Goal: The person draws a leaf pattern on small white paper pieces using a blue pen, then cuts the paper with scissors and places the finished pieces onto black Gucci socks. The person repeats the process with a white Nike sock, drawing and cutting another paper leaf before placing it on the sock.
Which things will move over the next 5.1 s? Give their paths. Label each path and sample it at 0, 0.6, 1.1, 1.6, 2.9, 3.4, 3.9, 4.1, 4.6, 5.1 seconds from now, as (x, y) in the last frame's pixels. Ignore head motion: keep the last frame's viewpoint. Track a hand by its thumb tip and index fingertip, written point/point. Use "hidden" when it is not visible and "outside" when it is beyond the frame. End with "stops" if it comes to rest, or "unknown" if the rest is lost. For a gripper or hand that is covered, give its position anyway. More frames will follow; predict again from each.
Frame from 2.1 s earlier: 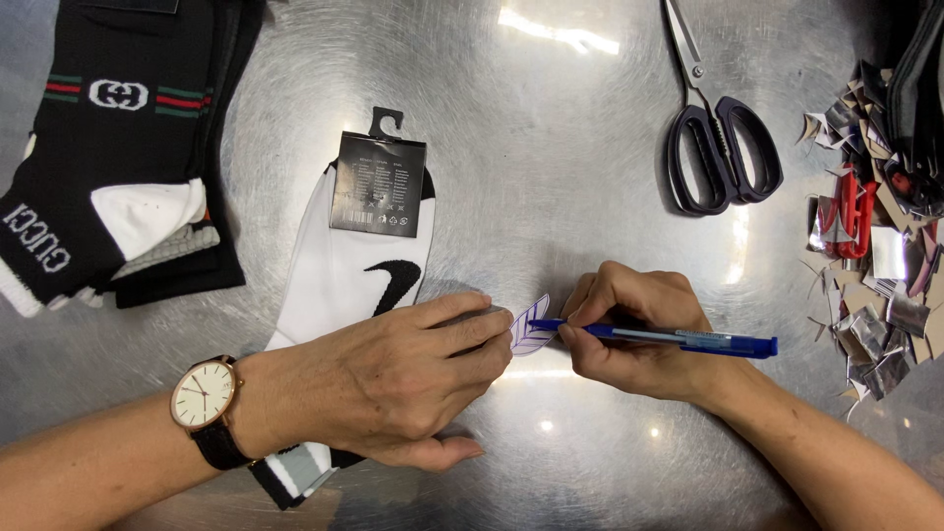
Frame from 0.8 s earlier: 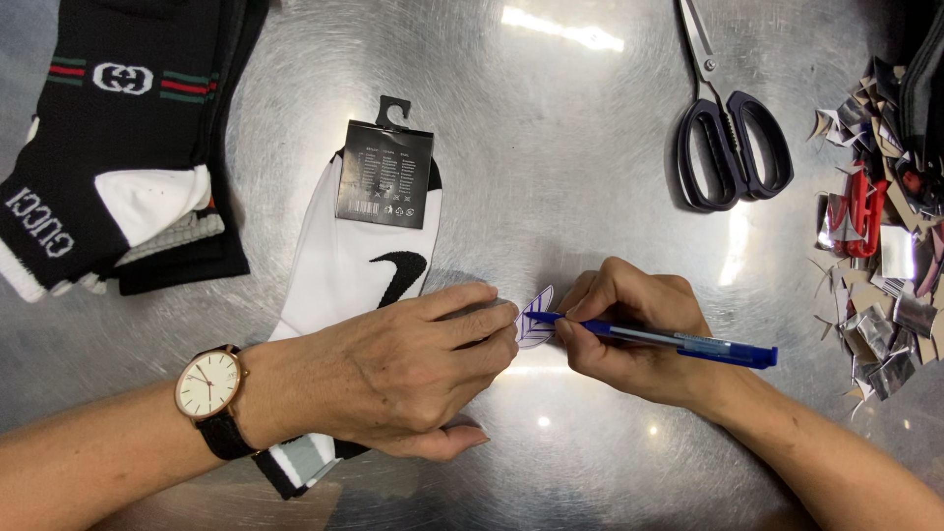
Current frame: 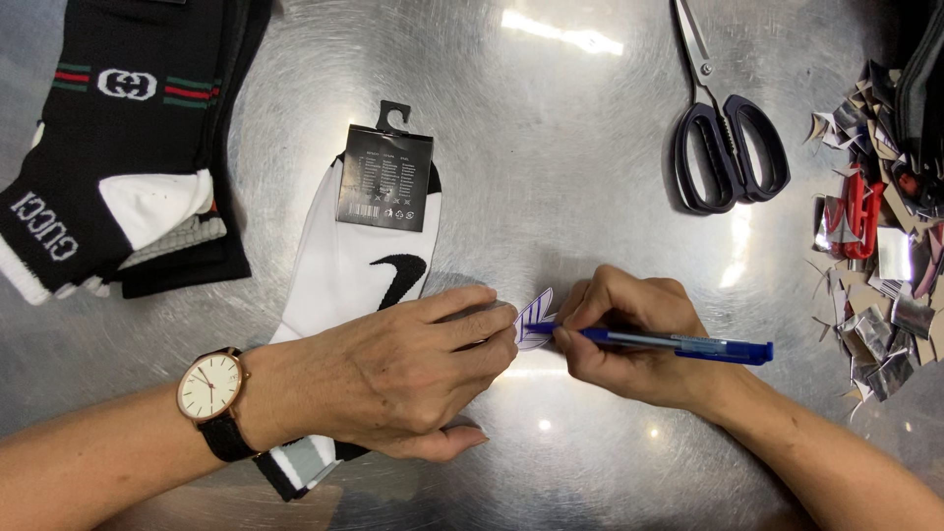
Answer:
blue ballpoint pen: (649, 341) (692, 301) (673, 329) (673, 327) (690, 279) (664, 312) (664, 323) (663, 322) (664, 329) (663, 338)
white paper leaf with blue veins: (534, 323) (523, 306) (528, 298) (527, 299) (527, 301) (535, 305) stops
left hand: (477, 446)/(463, 372) (481, 433)/(516, 346) (480, 444)/(516, 353) (481, 440)/(514, 351) (484, 452)/(519, 340) (475, 454)/(486, 360) (478, 453)/(480, 362) (479, 451)/(473, 367) stops
right hand: (555, 336)/(581, 329) (596, 295)/(621, 291) (576, 320)/(607, 322) (576, 313)/(603, 311) (602, 284)/(610, 282) (573, 309)/(595, 309) (573, 320)/(597, 315) (575, 318)/(600, 316) (571, 325)/(598, 320) (570, 340)/(598, 333)

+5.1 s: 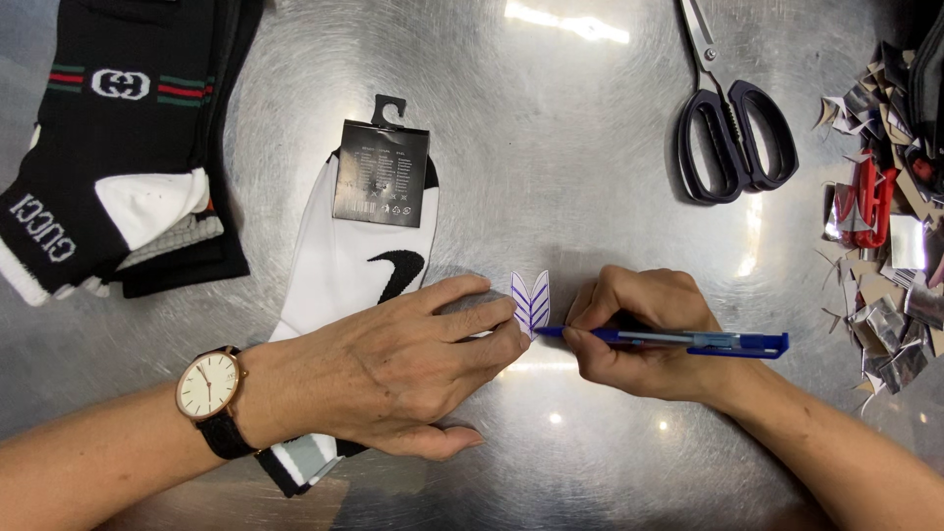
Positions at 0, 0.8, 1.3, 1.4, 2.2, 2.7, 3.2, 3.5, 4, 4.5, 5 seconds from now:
blue ballpoint pen: (659, 338) (658, 330) (659, 331) (657, 322) (664, 327) (661, 322) (663, 324) (664, 321) (665, 321) (678, 308) (672, 304)
right hand: (566, 340)/(594, 333) (563, 329)/(590, 324) (566, 324)/(591, 320) (567, 316)/(589, 314) (569, 311)/(596, 308) (567, 309)/(593, 305) (569, 303)/(597, 303) (572, 301)/(597, 301) (573, 298)/(600, 300) (586, 284)/(612, 289) (582, 281)/(607, 286)

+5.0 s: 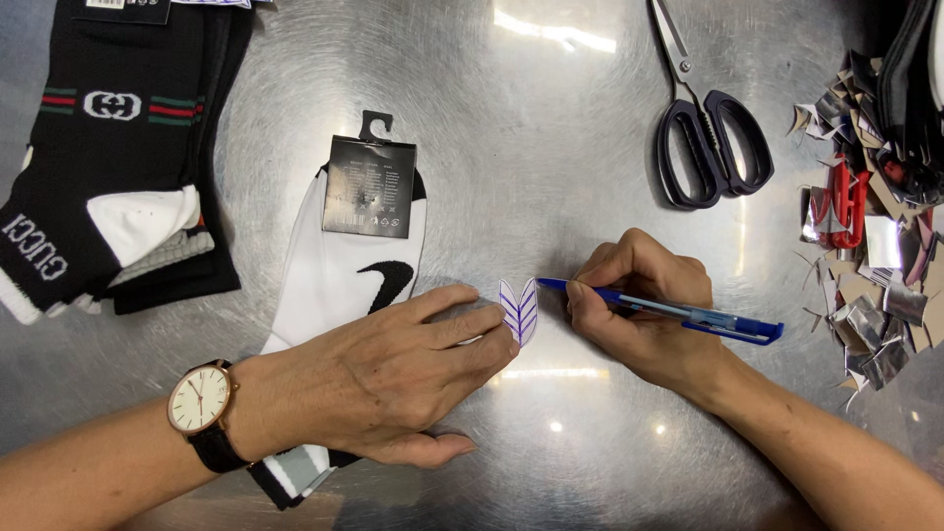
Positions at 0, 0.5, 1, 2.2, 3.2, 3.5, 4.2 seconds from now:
blue ballpoint pen: (659, 307) (663, 304) (662, 308) (660, 317) (660, 339) (652, 351) (648, 352)
white paper leaf with blue veins: (518, 311) (520, 311) (518, 310) (516, 305) (510, 311) (510, 313) (533, 333)
left hand: (468, 454)/(468, 368) (470, 454)/(470, 366) (470, 455)/(475, 364) (478, 466)/(509, 343) (477, 471)/(510, 345) (479, 468)/(512, 346) (467, 469)/(481, 377)
right hand: (571, 287)/(596, 291) (574, 291)/(600, 295) (575, 298)/(602, 303) (574, 314)/(599, 314) (565, 339)/(596, 337) (562, 353)/(592, 346) (557, 364)/(581, 356)

